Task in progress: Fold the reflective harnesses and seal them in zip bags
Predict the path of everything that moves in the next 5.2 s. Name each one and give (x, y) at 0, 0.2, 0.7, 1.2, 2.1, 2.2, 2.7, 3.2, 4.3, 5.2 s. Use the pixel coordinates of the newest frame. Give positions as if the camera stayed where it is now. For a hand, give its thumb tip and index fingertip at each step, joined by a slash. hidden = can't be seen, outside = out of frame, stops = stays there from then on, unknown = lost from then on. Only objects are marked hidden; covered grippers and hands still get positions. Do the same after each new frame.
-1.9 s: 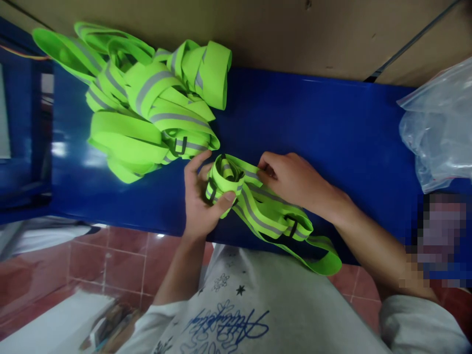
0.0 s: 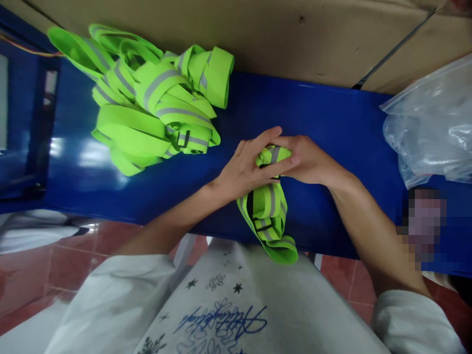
neon green reflective harness: (267, 192) (271, 180) (290, 166) (283, 167) (276, 177) (278, 174) (286, 178) (292, 177) (277, 171) (306, 162)
right hand: (266, 169)/(257, 155) (275, 162)/(273, 146) (308, 138)/(303, 133) (286, 159)/(293, 138) (291, 187)/(271, 179) (290, 189)/(276, 161) (293, 182)/(299, 133) (292, 172)/(295, 161) (279, 193)/(272, 161) (325, 145)/(309, 149)

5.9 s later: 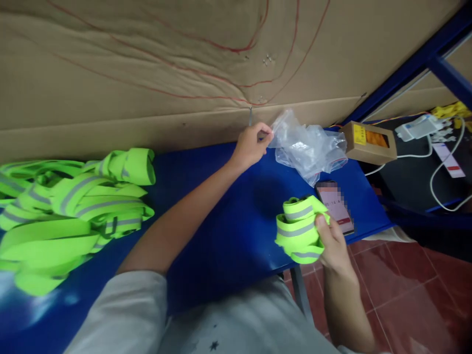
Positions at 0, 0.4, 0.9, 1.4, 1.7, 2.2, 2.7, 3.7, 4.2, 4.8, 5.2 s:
neon green reflective harness: (301, 229) (328, 214) (262, 215) (246, 227) (244, 224) (259, 231) (262, 232) (253, 211) (243, 221) (235, 218) (232, 219)
clear zip bag: (286, 136) (212, 203) (200, 244) (201, 234) (200, 230) (209, 229) (209, 218) (196, 219) (193, 221) (189, 220) (187, 224)
left hand: (271, 134)/(272, 135) (176, 207)/(193, 195) (185, 207)/(190, 190) (183, 252)/(187, 239) (180, 248)/(185, 235) (135, 241)/(128, 237) (178, 247)/(168, 228) (231, 240)/(225, 197) (232, 246)/(229, 204) (233, 249)/(224, 199) (232, 249)/(221, 198)
right hand: (313, 215)/(302, 213) (349, 194)/(323, 181) (260, 199)/(250, 195) (247, 213)/(235, 204) (239, 211)/(231, 204) (255, 217)/(256, 210) (259, 216)/(261, 216) (241, 203)/(246, 203) (232, 215)/(236, 206) (226, 216)/(235, 199) (228, 209)/(227, 201)

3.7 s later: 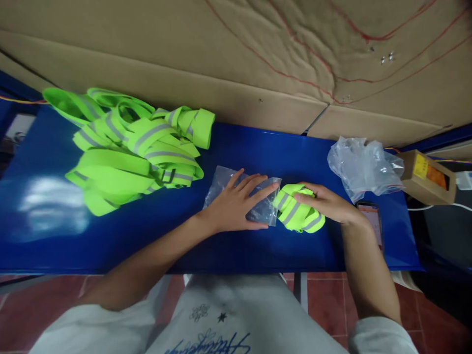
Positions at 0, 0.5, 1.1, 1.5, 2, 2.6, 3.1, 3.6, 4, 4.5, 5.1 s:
neon green reflective harness: (299, 207) (285, 214) (278, 208) (279, 208) (275, 206) (275, 206) (277, 205) (274, 211) (270, 207) (273, 205) (268, 206)
clear zip bag: (242, 196) (237, 197) (235, 195) (234, 198) (234, 197) (231, 200) (235, 197) (235, 202) (231, 198) (235, 194) (234, 200)
left hand: (267, 227)/(277, 185) (266, 233)/(279, 193) (269, 235)/(272, 186) (271, 235)/(272, 185) (273, 227)/(272, 185) (274, 234)/(271, 188) (274, 225)/(270, 180) (275, 220)/(274, 189) (271, 221)/(272, 185) (268, 215)/(276, 179) (266, 214)/(268, 188)
right hand: (293, 196)/(290, 197) (278, 204)/(278, 196) (272, 203)/(280, 189) (277, 197)/(275, 189) (271, 195)/(280, 187) (270, 201)/(278, 191) (276, 201)/(282, 191) (270, 200)/(275, 197) (275, 208)/(279, 194) (272, 200)/(282, 193) (271, 195)/(285, 186)

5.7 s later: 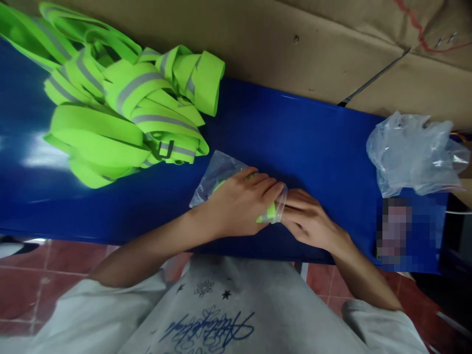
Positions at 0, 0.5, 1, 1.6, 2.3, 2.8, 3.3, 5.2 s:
neon green reflective harness: (258, 202) (229, 191) (258, 207) (251, 219) (265, 204) (262, 207) (264, 202) (266, 196)
clear zip bag: (237, 190) (243, 196) (260, 201) (253, 211) (267, 194) (265, 197) (267, 193) (267, 188)
left hand: (272, 210)/(282, 188) (279, 212)/(293, 196) (263, 181)/(262, 151) (279, 197)/(283, 186) (268, 166)/(275, 171) (275, 179)/(274, 174) (268, 163)/(268, 169) unknown
right hand: (278, 217)/(262, 214) (253, 254)/(249, 219) (293, 193)/(290, 185) (279, 224)/(266, 211) (306, 192)/(308, 197) (304, 192)/(305, 193) (306, 191)/(309, 193) (309, 174)/(306, 174)

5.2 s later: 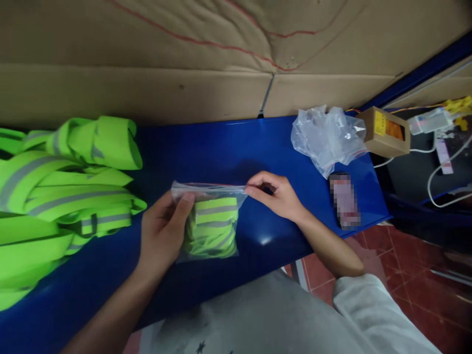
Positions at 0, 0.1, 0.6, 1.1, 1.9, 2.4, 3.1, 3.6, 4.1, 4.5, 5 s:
neon green reflective harness: (212, 227) (211, 224) (215, 230) (219, 234) (227, 242) (231, 245) (231, 246) (229, 251) (228, 249) (228, 251) (229, 255)
clear zip bag: (210, 219) (210, 217) (215, 221) (220, 224) (226, 234) (230, 238) (229, 241) (229, 246) (226, 242) (227, 244) (230, 249)
right hand: (244, 190)/(246, 189) (246, 192)/(248, 191) (245, 199)/(249, 200) (244, 201)/(246, 203) (240, 206)/(243, 207) (239, 209)/(239, 211) (237, 212)/(237, 214) (235, 216)/(233, 218) (238, 211)/(237, 210) (240, 211)/(240, 212) (237, 216)/(243, 222)

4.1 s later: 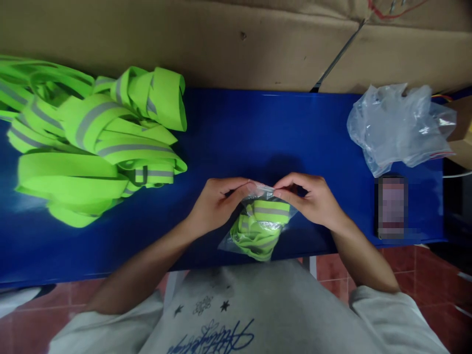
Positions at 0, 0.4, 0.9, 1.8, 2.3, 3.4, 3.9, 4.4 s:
neon green reflective harness: (259, 228) (259, 230) (260, 234) (260, 239) (260, 240) (258, 230) (252, 222) (251, 223)
clear zip bag: (258, 221) (259, 223) (261, 228) (261, 234) (261, 233) (260, 222) (254, 213) (252, 214)
left hand: (256, 186)/(265, 187) (261, 190)/(267, 188) (264, 204)/(273, 176) (272, 212)/(273, 179) (271, 210)/(273, 183) (263, 201)/(264, 173) (255, 183)/(255, 164) (254, 185)/(254, 165)
right hand: (274, 193)/(272, 192) (277, 194)/(275, 195) (274, 198)/(277, 205) (273, 222)/(268, 211) (270, 203)/(269, 201) (280, 200)/(282, 204) unknown

